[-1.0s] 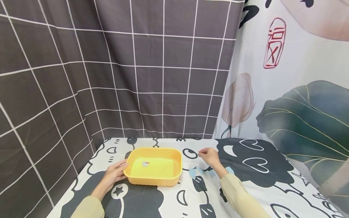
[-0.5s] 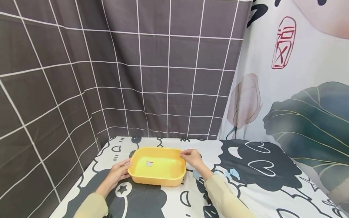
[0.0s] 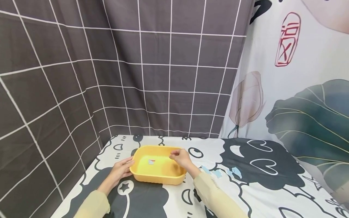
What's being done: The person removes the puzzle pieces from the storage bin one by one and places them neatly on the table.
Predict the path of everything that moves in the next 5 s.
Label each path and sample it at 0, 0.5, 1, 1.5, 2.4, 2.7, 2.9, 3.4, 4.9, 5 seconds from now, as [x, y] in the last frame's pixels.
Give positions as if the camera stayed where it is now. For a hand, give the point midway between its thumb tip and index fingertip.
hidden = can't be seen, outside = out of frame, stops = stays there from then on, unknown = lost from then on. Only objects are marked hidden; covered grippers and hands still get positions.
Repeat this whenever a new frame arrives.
small light blue puzzle piece: [152, 162] [152, 162] [152, 162] [152, 162] [151, 163] [151, 164] [151, 164] [153, 160] [223, 151] [228, 153]
right hand: [172, 157] [161, 160] [154, 162] [151, 165] [152, 166] [152, 167] [152, 167] [155, 161] [226, 153] [231, 156]

